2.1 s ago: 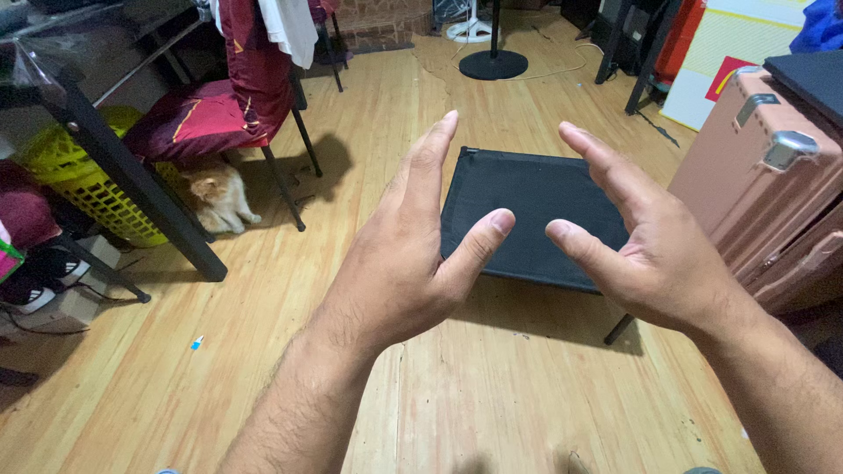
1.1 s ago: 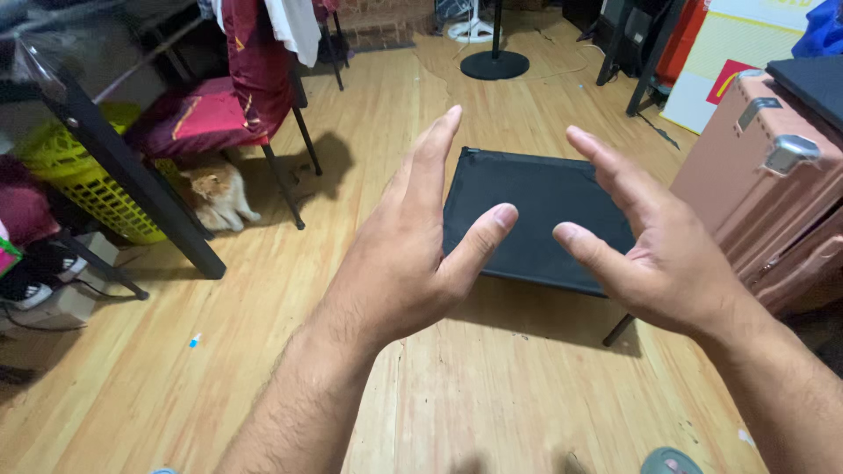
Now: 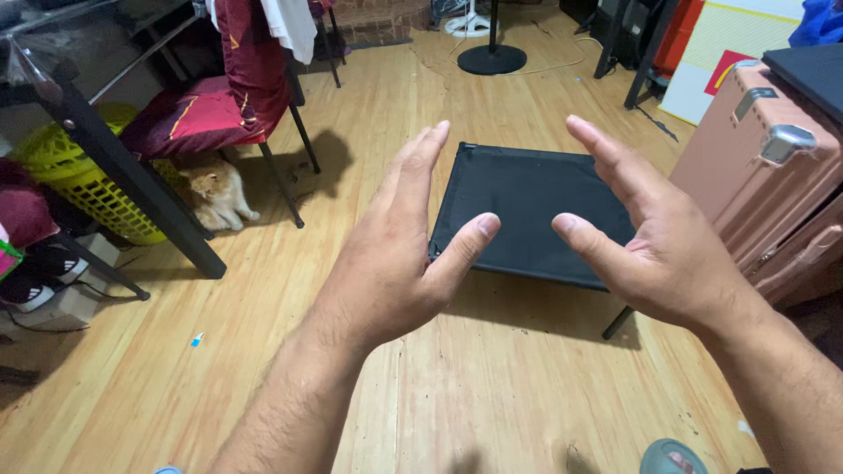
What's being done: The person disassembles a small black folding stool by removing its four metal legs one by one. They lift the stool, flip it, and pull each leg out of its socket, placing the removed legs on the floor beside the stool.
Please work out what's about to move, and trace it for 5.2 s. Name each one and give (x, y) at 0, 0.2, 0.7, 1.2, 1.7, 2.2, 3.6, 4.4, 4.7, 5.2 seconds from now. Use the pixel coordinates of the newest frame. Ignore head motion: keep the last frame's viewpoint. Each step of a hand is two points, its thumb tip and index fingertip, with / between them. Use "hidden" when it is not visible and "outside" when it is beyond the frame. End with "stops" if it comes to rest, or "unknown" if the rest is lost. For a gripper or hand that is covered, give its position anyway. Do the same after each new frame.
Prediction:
black fabric stool: (531, 213) (531, 213) (531, 213) (531, 213) (531, 213) (527, 198) (502, 203) (496, 204) stops
black metal stool leg: hidden (427, 290) (427, 290) (427, 290) (427, 290) (426, 280) (358, 263) (363, 248) (364, 243) (346, 240)
left hand: (489, 223)/(434, 124) (468, 214)/(451, 154) (442, 146)/(436, 134) (438, 190)/(436, 187) (434, 229)/(422, 221) (434, 224)/(428, 238) (388, 153)/(392, 172) (395, 156)/(394, 170) (377, 153)/(389, 176) (386, 196)/(379, 183)
right hand: (559, 227)/(579, 125) (566, 212)/(582, 116) (602, 162)/(624, 113) (607, 221)/(626, 200) (612, 245)/(627, 236) (628, 247)/(634, 260) (658, 149)/(636, 167) (631, 156)/(636, 179) (663, 144)/(644, 164) (630, 185)/(635, 160)

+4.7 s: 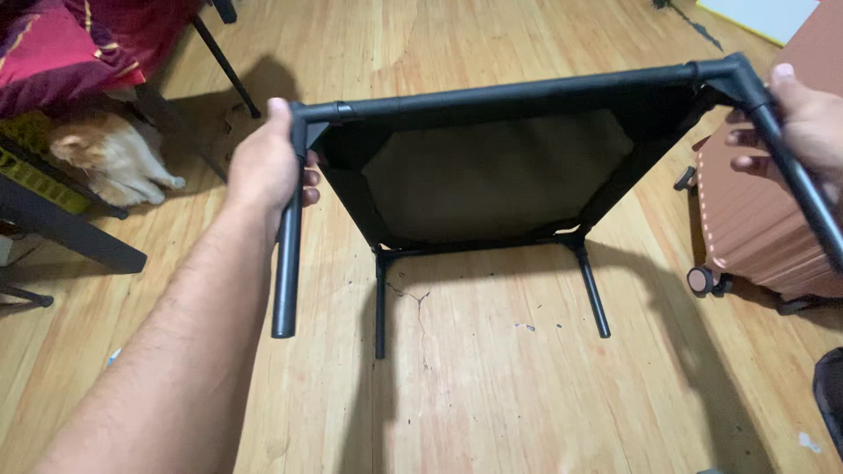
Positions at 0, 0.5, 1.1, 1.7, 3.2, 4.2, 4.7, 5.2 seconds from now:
black fabric stool: (494, 171) (490, 168) (497, 167) (499, 174) (475, 250) (475, 321) (471, 328) (471, 335)
black metal stool leg: (288, 246) (263, 240) (260, 241) (254, 243) (236, 130) (313, 205) (330, 209) (352, 216)
left hand: (275, 102)/(307, 142) (309, 174)/(300, 150) (334, 192)/(328, 176) (329, 192)/(327, 180) (325, 224)/(318, 230) (353, 281)/(349, 285) (367, 284)/(353, 288) (377, 296)/(357, 295)
right hand: (783, 65)/(732, 102) (714, 142)/(722, 94) (674, 157)/(672, 141) (682, 158)/(688, 155) (619, 189)/(622, 184) (581, 258)/(583, 258) (561, 275)/(573, 261) (546, 304)/(558, 284)

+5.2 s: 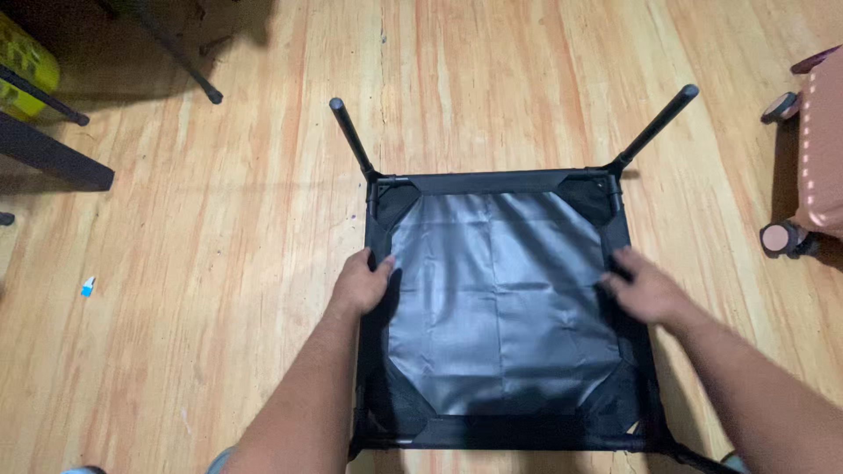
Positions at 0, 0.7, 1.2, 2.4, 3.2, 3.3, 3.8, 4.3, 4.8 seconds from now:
black fabric stool: (501, 305) (493, 315) (494, 311) (466, 288) (480, 293) (480, 292) (477, 295) (479, 294) (484, 299)
black metal stool leg: (352, 137) (344, 148) (346, 147) (313, 134) (329, 133) (331, 134) (330, 134) (331, 136) (341, 139)
left hand: (387, 258)/(361, 251) (394, 367)/(365, 334) (368, 423)/(363, 416) (342, 411)/(328, 398) (345, 395)/(336, 390) (344, 398)/(335, 392) (344, 398)/(331, 389) (347, 405)/(331, 390) (353, 401)/(344, 399)
right hand: (601, 277)/(618, 251) (599, 379)/(600, 339) (609, 373)/(633, 360) (622, 361)/(609, 336) (653, 415)/(621, 351) (649, 413)/(617, 351) (655, 417)/(624, 352) (649, 415)/(622, 350) (652, 424)/(627, 359)

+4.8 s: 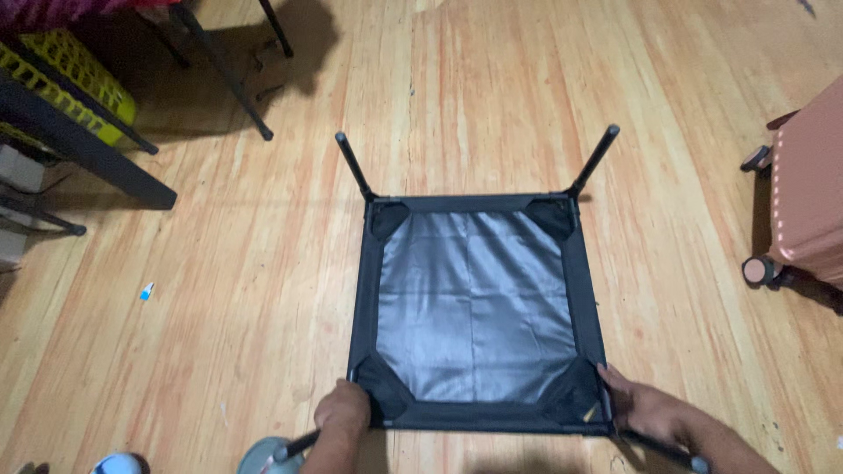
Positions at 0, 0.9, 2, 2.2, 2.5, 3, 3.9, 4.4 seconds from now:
black fabric stool: (474, 308) (478, 317) (483, 317) (478, 311) (473, 311) (472, 293) (453, 247) (453, 247)
black metal stool leg: (354, 165) (364, 182) (370, 174) (362, 172) (357, 175) (363, 161) (364, 143) (361, 148)
left hand: (351, 391)/(343, 391) (359, 408)/(350, 406) (360, 396)/(357, 400) (359, 397)/(357, 399) (358, 389)/(356, 393) (363, 351)/(358, 356) (355, 159)/(340, 134) (361, 159)/(358, 154)
right hand: (622, 426)/(602, 367) (625, 461)/(604, 412) (608, 398)/(607, 381) (604, 392)/(602, 369) (600, 390)/(596, 361) (566, 364)/(550, 333) (563, 270)/(553, 237) (465, 304)/(455, 251)

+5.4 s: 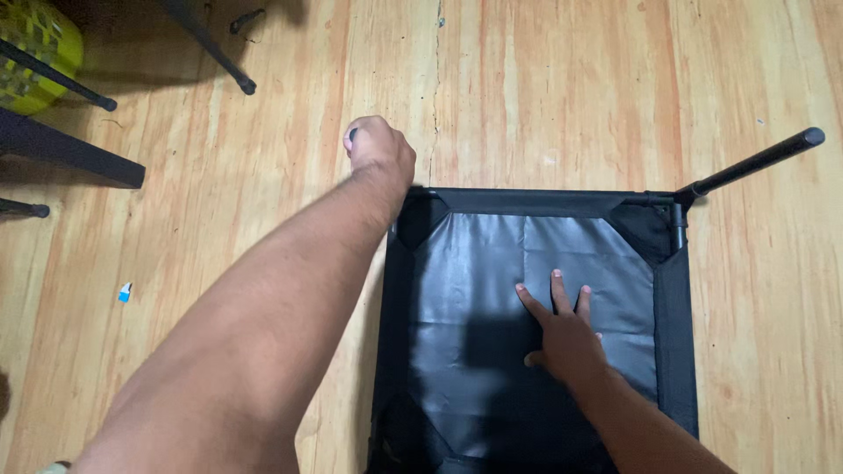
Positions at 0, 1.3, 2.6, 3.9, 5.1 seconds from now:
left hand: (371, 178)/(374, 170) (382, 150)/(371, 145) (376, 153)/(362, 145) (378, 151)/(366, 140) (373, 152)/(359, 138)

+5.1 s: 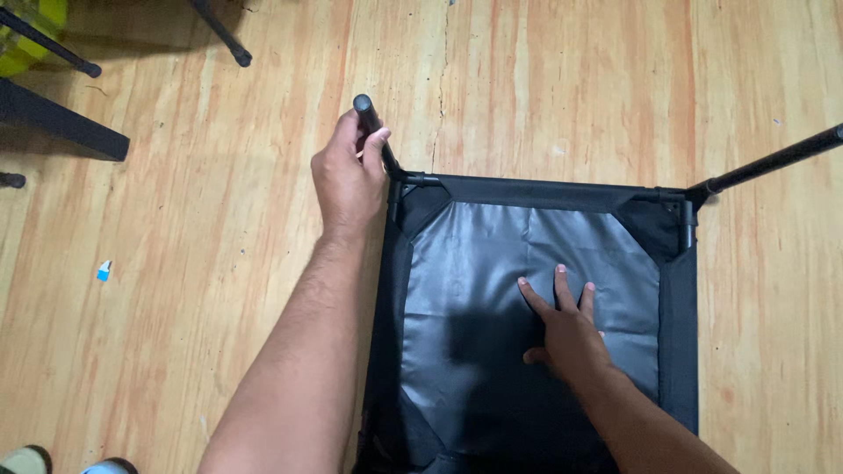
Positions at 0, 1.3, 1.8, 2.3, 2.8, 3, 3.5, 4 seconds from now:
left hand: (380, 130)/(366, 114) (384, 126)/(357, 111) (388, 128)/(377, 116) (385, 125)/(378, 111) (386, 131)/(381, 111) (387, 124)/(377, 112) (382, 125)/(371, 112) (389, 113)/(365, 112)

